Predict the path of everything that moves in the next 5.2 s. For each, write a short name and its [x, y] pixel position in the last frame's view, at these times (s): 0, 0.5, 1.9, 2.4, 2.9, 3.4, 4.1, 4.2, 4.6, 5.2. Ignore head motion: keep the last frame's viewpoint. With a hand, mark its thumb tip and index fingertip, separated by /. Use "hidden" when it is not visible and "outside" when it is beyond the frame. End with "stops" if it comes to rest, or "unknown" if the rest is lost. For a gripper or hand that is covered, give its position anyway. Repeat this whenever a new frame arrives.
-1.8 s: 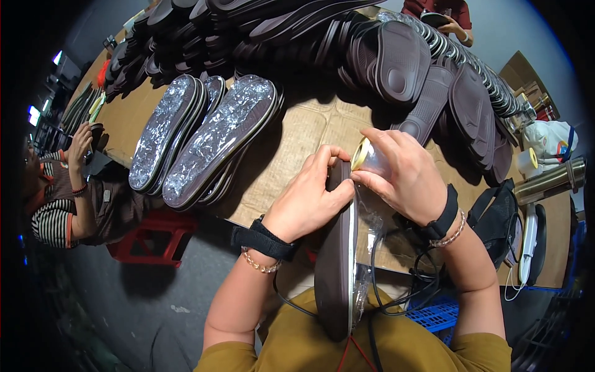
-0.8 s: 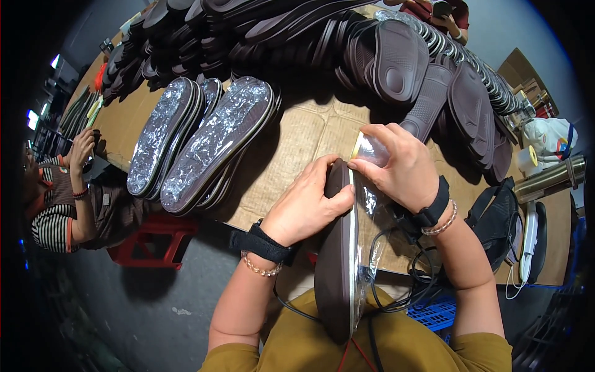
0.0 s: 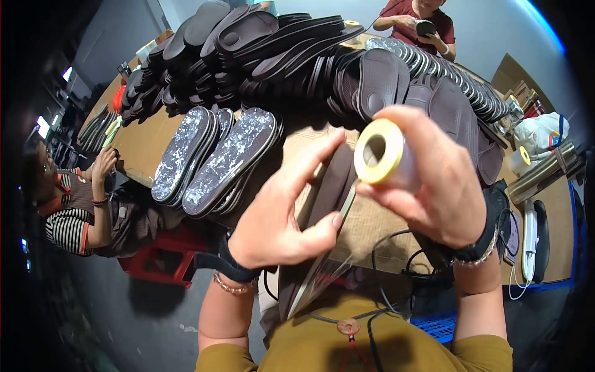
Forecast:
dark brown shoe sole with white edge: [321, 219] [324, 258] [352, 218] [356, 218] [361, 232] [362, 242] [357, 255] [357, 258] [350, 259] [330, 210]
roll of masking film with yellow tape: [390, 160] [392, 191] [458, 185] [436, 161] [430, 178] [449, 175] [427, 197] [427, 203] [419, 226] [387, 243]
left hand: [335, 217]/[339, 137] [330, 268]/[337, 195] [363, 239]/[365, 150] [367, 246]/[376, 154] [382, 243]/[375, 174] [379, 260]/[373, 189] [373, 278]/[364, 202] [369, 288]/[352, 205] [361, 302]/[356, 214] [351, 266]/[344, 216]
right hand: [366, 184]/[382, 117] [367, 214]/[387, 166] [414, 210]/[455, 129] [407, 186]/[438, 113] [399, 208]/[427, 134] [421, 198]/[453, 138] [398, 221]/[426, 164] [400, 229]/[426, 173] [390, 252]/[421, 195] [370, 267]/[383, 211]

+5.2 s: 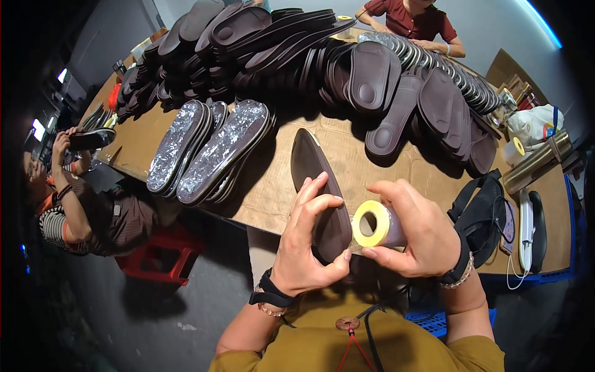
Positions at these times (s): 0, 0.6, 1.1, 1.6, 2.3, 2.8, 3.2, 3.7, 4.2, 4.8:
dark brown shoe sole with white edge: [323, 195] [318, 193] [313, 192] [311, 192] [311, 190] [311, 190] [310, 187] [309, 186] [310, 186] [305, 186]
roll of masking film with yellow tape: [380, 225] [372, 199] [357, 219] [357, 206] [353, 211] [349, 210] [354, 203] [349, 186] stops
left hand: [345, 252]/[337, 200] [340, 256]/[336, 201] [332, 250]/[329, 213] [326, 252]/[322, 208] [326, 249]/[313, 191] [330, 236]/[310, 189] [328, 236]/[309, 189] [329, 237]/[308, 187] [329, 231]/[307, 187] [318, 222]/[298, 186]
right hand: [364, 250]/[375, 193] [353, 220]/[367, 173] [347, 242]/[353, 197] [342, 225]/[358, 191] [343, 225]/[355, 196] [334, 227]/[349, 190] [342, 225]/[351, 187] [336, 207]/[347, 171] [339, 205]/[347, 171] [334, 205]/[335, 171]

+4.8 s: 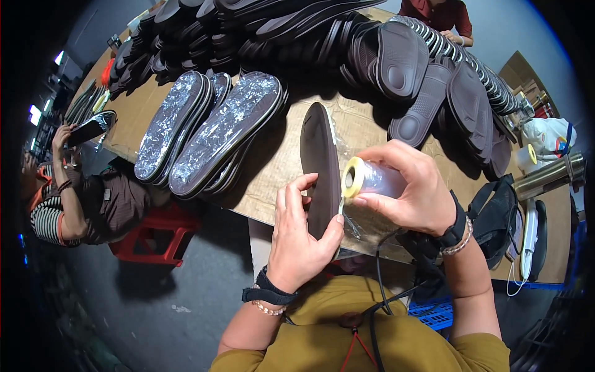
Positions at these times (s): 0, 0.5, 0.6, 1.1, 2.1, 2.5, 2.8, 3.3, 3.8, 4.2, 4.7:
roll of masking film with yellow tape: [373, 180] [365, 169] [365, 169] [366, 166] [367, 162] [365, 160] [364, 161] [360, 157] [357, 154] [355, 136] [357, 138]
left hand: [334, 218]/[313, 177] [335, 220]/[314, 175] [335, 220]/[314, 175] [336, 221]/[314, 175] [339, 204]/[312, 176] [338, 204]/[313, 176] [338, 204]/[311, 173] [331, 189]/[328, 123] [328, 183]/[317, 116] stops
right hand: [357, 203]/[360, 163] [355, 185]/[365, 145] [355, 185]/[364, 145] [356, 185]/[367, 143] [354, 181]/[361, 136] [355, 177]/[360, 131] [354, 177]/[359, 132] [346, 176]/[354, 130] [345, 173]/[349, 127] [343, 155]/[350, 113] unknown

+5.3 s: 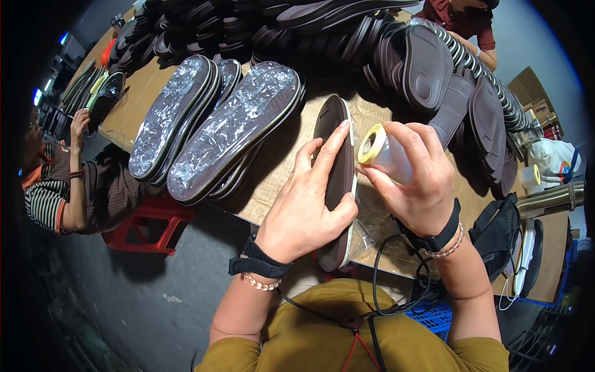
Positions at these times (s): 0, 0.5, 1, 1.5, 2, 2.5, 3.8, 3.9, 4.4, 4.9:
dark brown shoe sole with white edge: [339, 180] [339, 181] [340, 181] [334, 177] [336, 175] [333, 176] [329, 198] [336, 220] [338, 232] [339, 231]
roll of masking film with yellow tape: [384, 153] [381, 153] [380, 152] [381, 151] [383, 151] [382, 117] [383, 137] [393, 168] stops
left hand: [347, 197]/[345, 122] [346, 198]/[344, 123] [352, 177]/[347, 125] [347, 174]/[332, 115] [345, 178]/[328, 119] [346, 179]/[330, 121] [344, 182]/[346, 122] [348, 215]/[356, 147] [349, 226]/[356, 152] [349, 225]/[354, 151]
right hand: [371, 168]/[387, 126] [368, 168]/[384, 126] [366, 167]/[380, 122] [364, 168]/[372, 120] [365, 179]/[363, 128] [361, 138]/[374, 97] [359, 155]/[362, 112] [371, 188]/[371, 138] [373, 192]/[392, 144] [372, 187]/[390, 142]

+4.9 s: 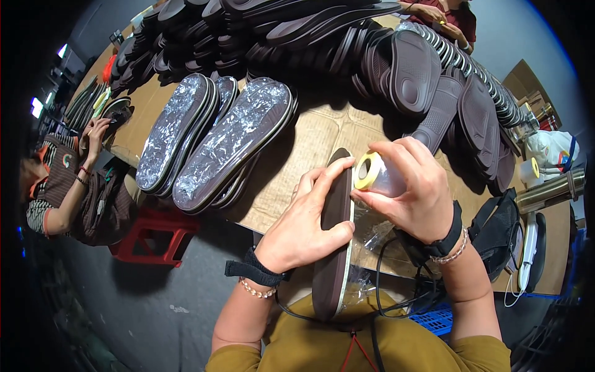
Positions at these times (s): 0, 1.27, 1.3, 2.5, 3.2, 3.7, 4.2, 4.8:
roll of masking film with yellow tape: [379, 175] [376, 167] [383, 159] [470, 185] stops
left hand: [343, 228]/[345, 159] [353, 195]/[348, 155] [353, 195]/[348, 155] [339, 192]/[332, 152] [342, 196]/[332, 154] [348, 203]/[334, 155] [347, 203]/[334, 155] [339, 194]/[335, 155]
right hand: [363, 192]/[376, 148] [361, 165]/[383, 136] [364, 159]/[386, 134] [409, 185]/[407, 158] [348, 178]/[356, 191] [345, 188]/[351, 191] [351, 186]/[354, 179] [344, 173]/[356, 158]

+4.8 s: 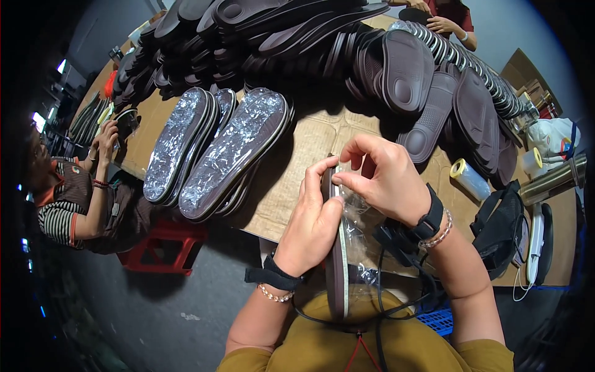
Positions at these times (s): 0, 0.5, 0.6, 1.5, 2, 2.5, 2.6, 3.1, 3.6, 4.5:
dark brown shoe sole with white edge: [337, 242] [334, 234] [334, 230] [382, 191] [383, 186] [383, 214] stops
left hand: [337, 197]/[332, 160] [314, 159]/[308, 145] [303, 156]/[303, 143] outside [320, 178]/[317, 145] [317, 214]/[315, 187] [320, 221]/[316, 192] [325, 223]/[319, 194] stops
right hand: [341, 176]/[351, 161] [332, 321]/[362, 298] [333, 310]/[362, 296] [363, 232]/[370, 221] [344, 210]/[361, 167] [356, 208]/[365, 205] [355, 210]/[362, 207] [362, 215]/[368, 211] [364, 219]/[371, 217] [392, 218]/[381, 204]

